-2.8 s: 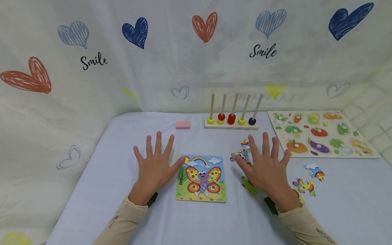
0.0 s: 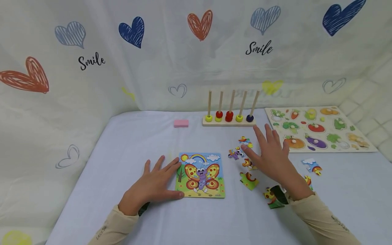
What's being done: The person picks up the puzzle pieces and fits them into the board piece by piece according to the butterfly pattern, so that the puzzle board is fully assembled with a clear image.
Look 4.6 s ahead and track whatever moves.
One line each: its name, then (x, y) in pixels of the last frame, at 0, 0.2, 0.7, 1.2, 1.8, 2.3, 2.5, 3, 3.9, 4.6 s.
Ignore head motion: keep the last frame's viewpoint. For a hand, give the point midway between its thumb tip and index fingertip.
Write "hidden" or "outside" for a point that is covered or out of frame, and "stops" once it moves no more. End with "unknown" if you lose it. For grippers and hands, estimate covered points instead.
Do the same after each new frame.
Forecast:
sun corner puzzle piece: (245, 141) (245, 141) (245, 141) (245, 141) (244, 140) (244, 139) (242, 138) (231, 137) (201, 147) (188, 159)
right hand: (254, 136) (254, 134) (252, 129) (251, 136) (252, 143) (251, 141) (249, 138) (236, 135) (206, 142) (197, 152)

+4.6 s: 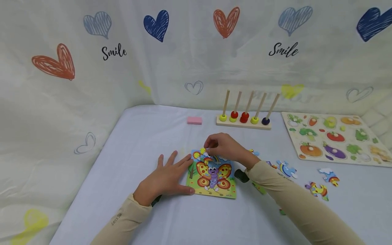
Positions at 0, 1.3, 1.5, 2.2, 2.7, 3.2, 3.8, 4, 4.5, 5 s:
right hand: (211, 150) (206, 154) (205, 154) (204, 162) (205, 160) (210, 153) (244, 140) (253, 140) (279, 144) (303, 150)

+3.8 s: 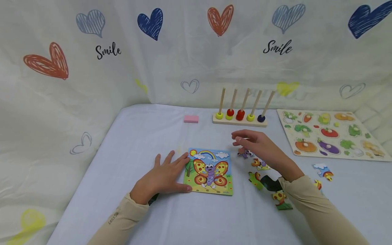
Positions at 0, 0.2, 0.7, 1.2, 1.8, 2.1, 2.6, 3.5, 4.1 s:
right hand: (239, 137) (248, 137) (274, 141) (297, 146) (321, 156) (329, 163) (335, 170) (314, 166) (295, 168)

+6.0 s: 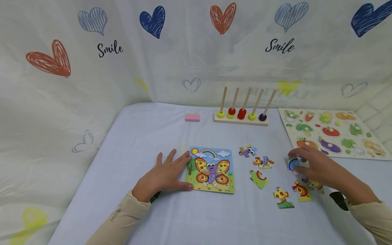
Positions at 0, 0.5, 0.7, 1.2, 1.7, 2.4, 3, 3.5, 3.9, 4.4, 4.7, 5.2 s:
blue rainbow puzzle piece: (294, 163) (298, 164) (292, 163) (267, 157) (242, 151) (222, 151) (211, 154) (210, 156) stops
right hand: (296, 166) (299, 160) (295, 158) (275, 154) (254, 149) (232, 148) (221, 150) (219, 152) (217, 152) stops

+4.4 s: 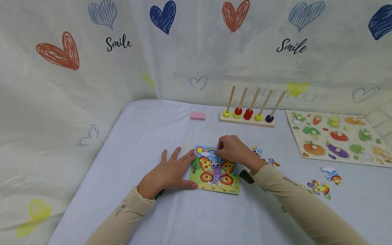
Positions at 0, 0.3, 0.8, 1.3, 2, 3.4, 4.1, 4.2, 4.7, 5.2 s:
right hand: (221, 153) (221, 153) (221, 152) (228, 152) (253, 154) (322, 163) (337, 174) (336, 175) (336, 179) (337, 180)

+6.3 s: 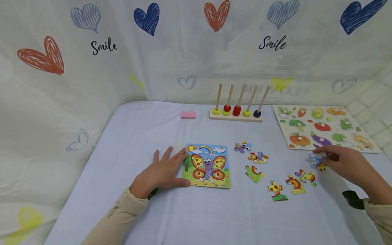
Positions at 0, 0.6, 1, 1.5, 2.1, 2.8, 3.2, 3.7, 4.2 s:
cloud and wingtip puzzle piece: (318, 162) (301, 158) (284, 158) (270, 154) (255, 153) (240, 152) (231, 152) (222, 152) (218, 153)
right hand: (325, 158) (306, 155) (289, 154) (275, 151) (262, 148) (245, 149) (237, 148) (229, 147) (224, 149)

